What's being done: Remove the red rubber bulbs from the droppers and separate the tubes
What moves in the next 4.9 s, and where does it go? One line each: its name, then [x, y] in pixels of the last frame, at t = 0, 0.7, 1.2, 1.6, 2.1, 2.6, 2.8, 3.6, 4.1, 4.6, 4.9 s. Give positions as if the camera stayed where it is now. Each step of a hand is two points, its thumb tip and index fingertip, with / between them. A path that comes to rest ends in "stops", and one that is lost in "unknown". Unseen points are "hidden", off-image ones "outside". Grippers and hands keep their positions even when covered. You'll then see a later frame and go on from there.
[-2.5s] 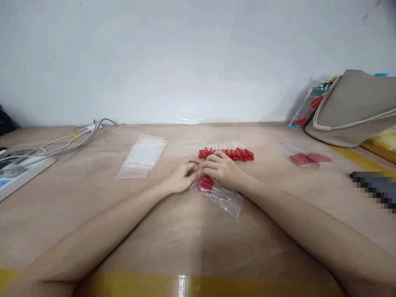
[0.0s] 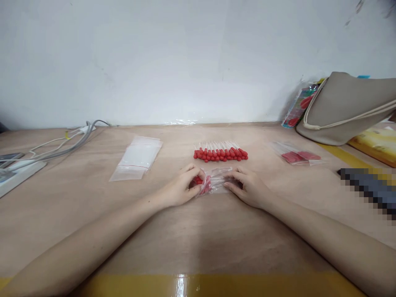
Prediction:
bunch of red-bulb droppers: [202, 181] [172, 165] [173, 150] [188, 153] stops
bunch of red-bulb droppers: hidden [205, 182] [205, 182] [205, 182] [205, 182] [205, 182] [205, 182] [207, 181] [201, 179] [190, 181] [185, 175]
left hand: [199, 186]/[205, 185] [165, 164]/[164, 159] [171, 151]/[170, 148] [191, 154]/[187, 152] [184, 169]/[183, 168] [194, 176]/[197, 173] [199, 182]/[200, 173] [203, 184]/[208, 180] [196, 181]/[202, 177] [188, 185]/[194, 180] [183, 180]/[190, 175]

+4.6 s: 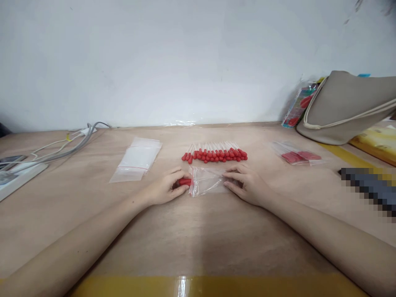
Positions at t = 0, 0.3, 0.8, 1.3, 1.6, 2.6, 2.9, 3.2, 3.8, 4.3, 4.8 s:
clear zip bag: [209, 181] [209, 181] [208, 180] [207, 180] [207, 180] [207, 180] [209, 185] [208, 186] [195, 182] [141, 153] [137, 154]
clear zip bag: [304, 153] [304, 153] [304, 153] [304, 153] [304, 153] [304, 153] [304, 153] [304, 153] [291, 147] [268, 153] [232, 162]
clear zip bag: [288, 154] [288, 154] [288, 154] [288, 154] [288, 154] [288, 154] [288, 154] [288, 154] [277, 149] [262, 154] [263, 155]
bunch of red-bulb droppers: [190, 181] [185, 176] [162, 140] [192, 152] [189, 153] hidden hidden hidden hidden hidden hidden
left hand: [187, 186]/[194, 181] [183, 180]/[189, 176] [160, 143]/[158, 138] [192, 155]/[197, 153] [194, 163]/[192, 150] [185, 153]/[187, 146] [198, 194]/[205, 174] [193, 195]/[197, 173] [183, 195]/[180, 179] [132, 160]/[121, 153] [174, 159]/[168, 152]
right hand: [227, 183]/[221, 176] [228, 182]/[222, 176] [228, 182]/[222, 176] [228, 182]/[222, 175] [228, 183]/[223, 176] [227, 182]/[220, 175] [226, 189]/[216, 174] [232, 182]/[226, 176] [275, 155]/[288, 155] [277, 158]/[274, 157] [247, 151]/[245, 148]

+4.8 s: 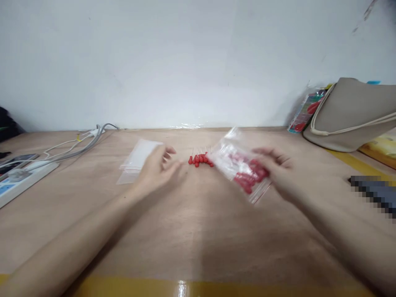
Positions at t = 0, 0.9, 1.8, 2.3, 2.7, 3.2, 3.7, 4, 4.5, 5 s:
clear zip bag: [240, 166] [200, 226] [210, 219] [209, 219] [225, 223] [219, 230] [214, 207] [216, 199] [215, 191] [219, 189]
left hand: [181, 162]/[175, 154] [203, 190]/[201, 180] [208, 183]/[207, 190] [207, 179]/[209, 185] [210, 191]/[213, 190] [210, 195]/[210, 197] [198, 185]/[201, 187] [188, 190]/[196, 194] [202, 195]/[203, 189] [201, 190]/[205, 186]
right hand: [255, 156]/[253, 152] [214, 192]/[211, 178] [211, 185]/[214, 186] [213, 187]/[215, 187] [215, 188]/[216, 190] [215, 194]/[218, 196] [218, 193]/[220, 181] [231, 197]/[227, 187] [229, 189]/[230, 186] [228, 188]/[229, 186]

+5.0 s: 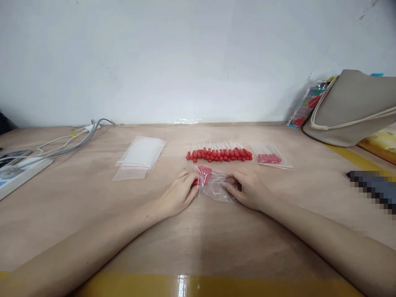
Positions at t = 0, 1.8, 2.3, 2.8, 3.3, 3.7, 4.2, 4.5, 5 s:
bunch of red-bulb droppers: [202, 181] [196, 146] [194, 151] [193, 150] [191, 153] stops
bunch of red-bulb droppers: hidden [208, 175] [208, 175] [208, 175] [208, 175] [208, 175] [208, 175] [205, 178] [192, 177]
left hand: [198, 186]/[203, 182] [193, 152]/[202, 147] [195, 155]/[198, 147] [195, 153]/[193, 153] [194, 161]/[190, 154] [189, 178]/[191, 177] [202, 176]/[199, 174] [203, 182]/[201, 177] [193, 183]/[193, 177]
right hand: [226, 184]/[227, 182] [226, 185]/[227, 183] [226, 185]/[227, 182] [226, 185]/[227, 183] [226, 185]/[227, 182] [227, 185]/[225, 180] [228, 186]/[219, 175] [228, 186]/[219, 176] [227, 188]/[218, 178]

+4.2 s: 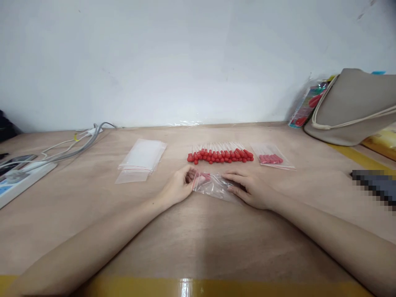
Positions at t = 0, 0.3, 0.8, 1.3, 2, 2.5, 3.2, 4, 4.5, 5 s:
clear zip bag: [215, 186] [215, 186] [213, 190] [211, 189] [211, 188] [211, 189] [209, 191] [166, 168] [142, 155] [142, 155]
clear zip bag: [272, 157] [272, 157] [272, 157] [272, 157] [272, 157] [272, 157] [272, 157] [268, 172] [231, 201] [222, 196]
bunch of red-bulb droppers: [208, 177] [206, 180] [193, 179] [160, 132] [194, 152] [193, 153] hidden hidden hidden hidden
left hand: [203, 178]/[200, 176] [204, 184]/[202, 179] [194, 185]/[194, 179] [155, 132]/[154, 125] [192, 154]/[199, 153] [185, 156]/[189, 152] [197, 191]/[203, 177] unknown
right hand: [230, 187]/[220, 177] [230, 187]/[220, 177] [228, 189]/[219, 180] [228, 189]/[220, 180] [229, 189]/[220, 181] [229, 189]/[220, 181] [229, 197]/[221, 178] [271, 176]/[277, 180] [207, 189]/[213, 197] [212, 185]/[210, 186]

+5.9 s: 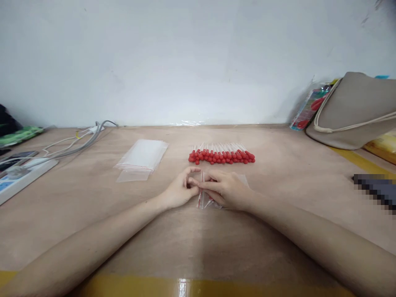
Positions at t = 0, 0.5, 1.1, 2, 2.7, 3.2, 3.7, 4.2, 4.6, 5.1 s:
clear zip bag: [222, 192] [222, 196] [224, 204] [226, 198] [222, 188] [222, 189] [216, 187] [220, 186] stops
bunch of red-bulb droppers: hidden hidden hidden hidden hidden [211, 188] [198, 177] [157, 144] [184, 152] [186, 155]
left hand: [203, 191]/[202, 172] [202, 191]/[204, 169] [204, 190]/[200, 179] [196, 187]/[203, 186] [210, 193]/[211, 189] [208, 198]/[215, 189] [197, 183]/[200, 175] [154, 149]/[154, 140] [181, 160]/[186, 158] [185, 164]/[181, 153]
right hand: [207, 188]/[193, 185] [207, 187]/[202, 189] [206, 189]/[206, 192] [215, 184]/[212, 188] [228, 194]/[229, 185] [227, 192]/[230, 186] [228, 192]/[230, 185] [233, 191]/[232, 184] stops

